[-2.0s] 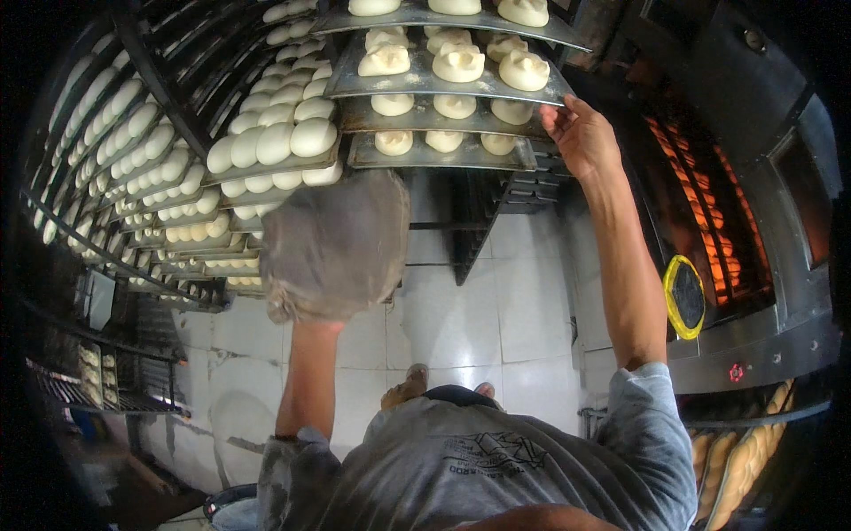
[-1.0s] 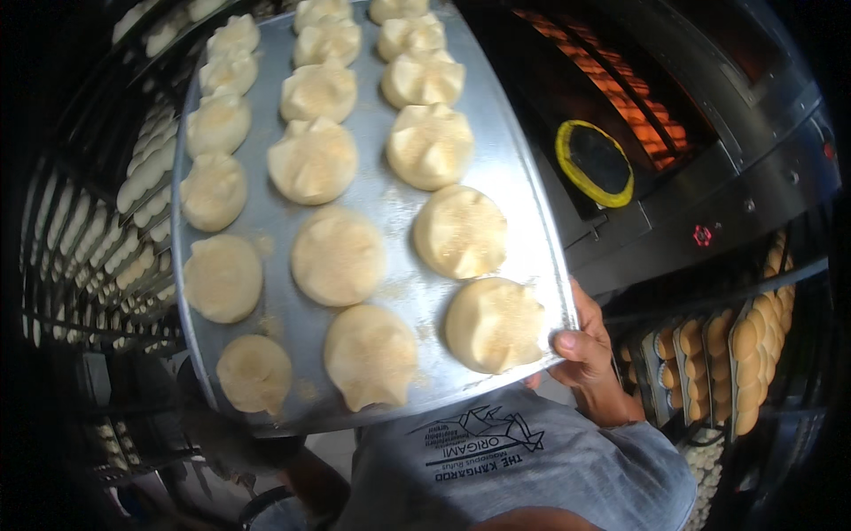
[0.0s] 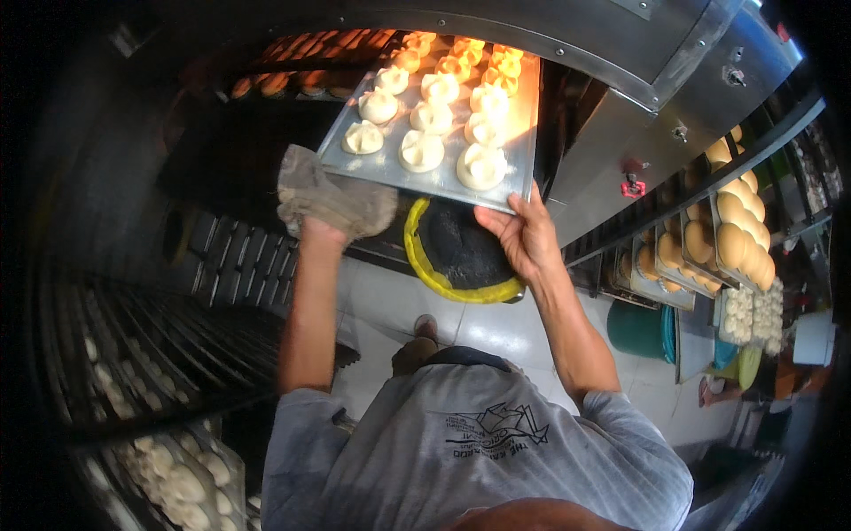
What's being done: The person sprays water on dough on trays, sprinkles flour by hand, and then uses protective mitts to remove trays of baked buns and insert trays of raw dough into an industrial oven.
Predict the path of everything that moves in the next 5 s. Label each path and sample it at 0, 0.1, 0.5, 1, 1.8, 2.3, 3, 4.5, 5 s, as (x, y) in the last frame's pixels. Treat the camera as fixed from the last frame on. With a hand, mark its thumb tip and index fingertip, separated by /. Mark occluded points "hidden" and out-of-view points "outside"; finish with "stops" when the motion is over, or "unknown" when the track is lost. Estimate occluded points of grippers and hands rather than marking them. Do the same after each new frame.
metal tray of raw dough buns: (439, 113) (447, 99) (470, 67) (487, 50) stops
metal tray of raw dough buns: hidden hidden hidden hidden hidden hidden (397, 419) (342, 44) (352, 32)
left hand: (305, 163)/(341, 150) (330, 137)/(365, 129) (396, 62)/(408, 62) (383, 167)/(372, 147) outside outside (360, 470)/(368, 442) (325, 59)/(331, 55) (306, 156)/(300, 145)
right hand: (513, 197)/(511, 172) (516, 176)/(513, 158) (533, 215)/(539, 193) (489, 286)/(451, 250) (117, 465)/(114, 460) outside (618, 386)/(585, 353) (384, 92)/(384, 95) (259, 181)/(250, 176)

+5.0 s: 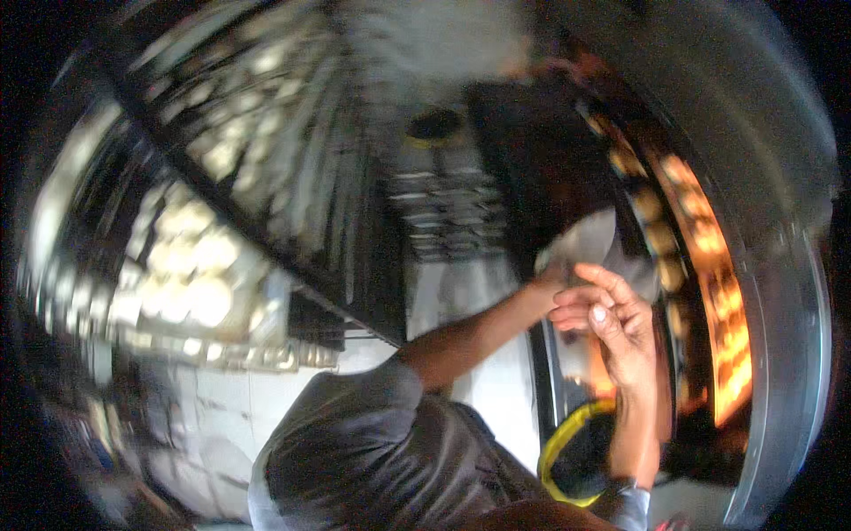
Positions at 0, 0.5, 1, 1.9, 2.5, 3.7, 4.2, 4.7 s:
metal tray of raw dough buns: hidden (51, 243) (43, 325) outside (547, 464) (548, 117) (572, 103) (634, 146)
left hand: (591, 272)/(594, 253) (288, 436)/(278, 392) (53, 379)/(56, 346) (284, 484)/(309, 464) (373, 414)/(391, 377) (439, 99)/(466, 107) (540, 91)/(563, 107) (618, 171)/(619, 150)
right hand: (594, 307)/(579, 269) (65, 178)/(95, 178) unknown

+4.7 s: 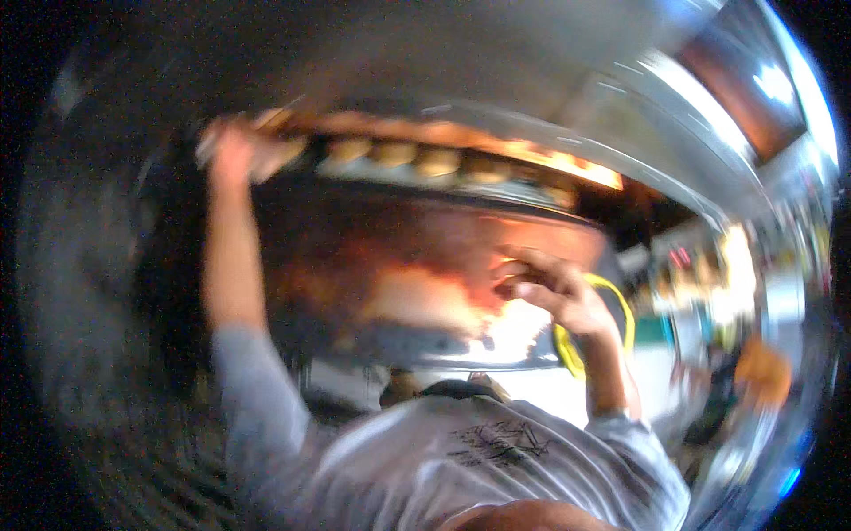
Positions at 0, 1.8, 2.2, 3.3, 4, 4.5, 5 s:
metal tray of raw dough buns: (286, 122) (583, 232) (583, 232) hidden hidden hidden hidden
tray of baked buns in fluted tins: (395, 159) (395, 159) (395, 159) (395, 159) (409, 113) (360, 127) (367, 181)
round yellow-rimmed pot holder: (593, 327) (593, 327) (593, 327) (593, 327) (585, 338) (498, 236) (466, 281)
right hand: (515, 289)/(503, 252) (793, 156)/(801, 145) (790, 170)/(800, 158) (691, 283)/(701, 246) (597, 356)/(585, 322) (509, 209)/(494, 208) (473, 253)/(458, 247)

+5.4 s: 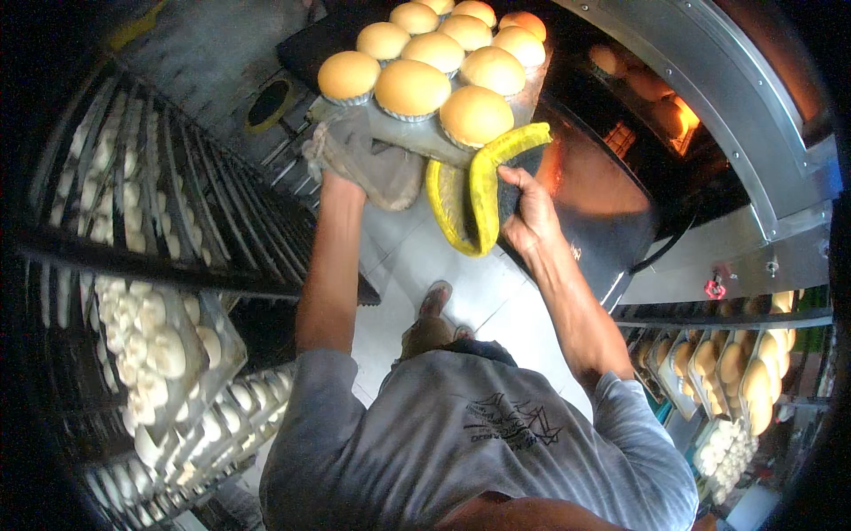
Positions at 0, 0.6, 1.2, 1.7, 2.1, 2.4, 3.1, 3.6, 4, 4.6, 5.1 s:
tray of baked buns in fluted tins: (436, 73) (477, 306) (684, 432) (745, 414) (774, 368) (792, 340) (807, 307) stops
tray of baked buns in fluted tins: (641, 88) (641, 88) (641, 88) (641, 88) (641, 88) (641, 88) (641, 88) (639, 105) (635, 114) (623, 127) (604, 315)
round yellow-rimmed pot holder: (481, 186) (510, 434) outside (686, 526) (729, 487) (716, 499) (640, 427) (628, 286) (627, 226) (620, 244) (594, 394)
left hand: (388, 133)/(373, 116) (354, 357)/(359, 340) (551, 507)/(557, 492) (674, 514)/(678, 504) (742, 466)/(743, 467) (776, 409)/(780, 413) (616, 217)/(616, 204) (585, 94)/(575, 89) (582, 88)/(573, 78) (508, 119)/(494, 105) (388, 316)/(378, 297)
right hand: (500, 169)/(491, 157) (523, 447)/(521, 424) outside (696, 530)/(704, 511) (743, 489)/(744, 478) (728, 503)/(732, 489) (653, 453)/(656, 418) (639, 302)/(635, 285) (654, 222)/(643, 216) (654, 237)/(646, 221) (630, 393)/(621, 377)

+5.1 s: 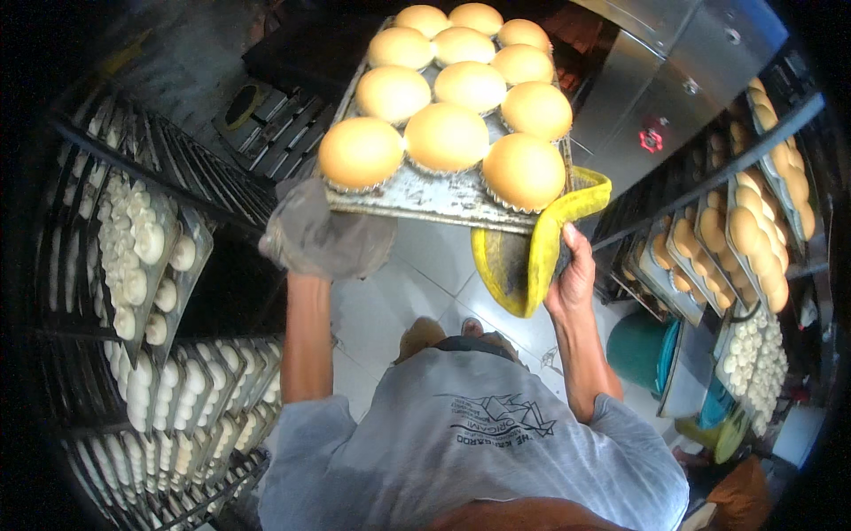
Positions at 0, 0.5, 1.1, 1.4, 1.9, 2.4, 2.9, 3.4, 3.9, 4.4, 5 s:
tray of baked buns in fluted tins: (459, 109) (575, 246) (766, 321) (758, 294) (750, 289) (756, 271) (760, 204) (759, 167) (779, 166) stops
round yellow-rimmed pot holder: (535, 243) (619, 436) (737, 467) (748, 440) (744, 437) (750, 428) (770, 361) (762, 358) (657, 232) (490, 132) (478, 117)
left hand: (320, 199)/(316, 193) (361, 342)/(362, 325) (683, 434)/(695, 414) (678, 389)/(697, 388) (689, 419)/(701, 386) (708, 362)/(723, 352) (734, 309)/(731, 291) (743, 227)/(734, 224) (496, 196)/(527, 197) (325, 93)/(345, 89) (342, 2)/(346, 3)
right hand: (568, 224)/(552, 211) (644, 439)/(640, 416) (758, 471)/(763, 448) (767, 439)/(769, 418) (763, 436)/(765, 416) (774, 424)/(776, 402) (794, 353)/(792, 337) (785, 360)/(782, 341) (655, 251)/(660, 221) (478, 136)/(489, 103) (475, 111)/(498, 99)

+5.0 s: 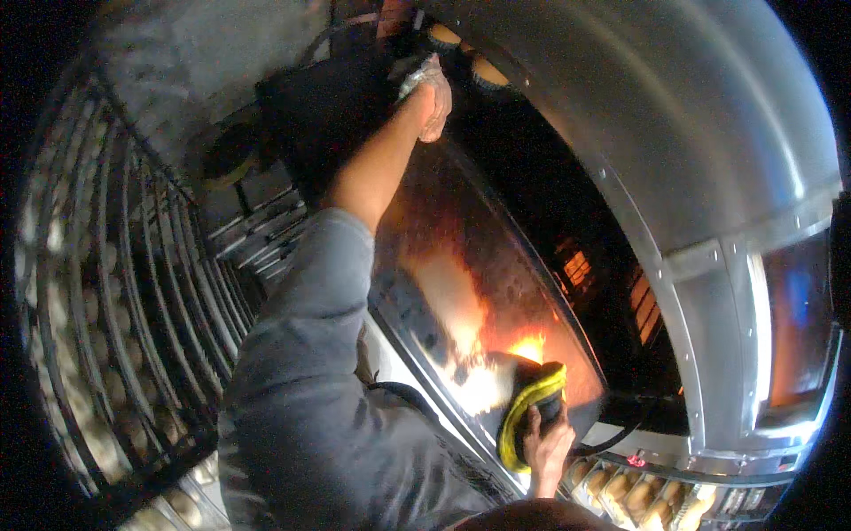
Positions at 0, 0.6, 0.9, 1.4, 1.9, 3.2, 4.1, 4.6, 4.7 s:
tray of baked buns in fluted tins: (468, 58) (467, 69) (480, 81) (433, 243) (385, 472) outside outside (717, 512) (717, 513)
round yellow-rimmed pot holder: (532, 416) (537, 409) (537, 406) (529, 432) (459, 474) outside outside outside outside
left hand: (439, 67)/(443, 73) (461, 73)/(467, 73) (481, 118)/(468, 107) (431, 277)/(418, 264) (406, 459)/(403, 449) outside outside (693, 504)/(697, 493) (694, 506)/(699, 494)
right hand: (534, 414)/(558, 398) (542, 405)/(561, 394) (542, 403)/(560, 399) (537, 440)/(542, 415) (495, 472)/(476, 453) outside outside outside outside

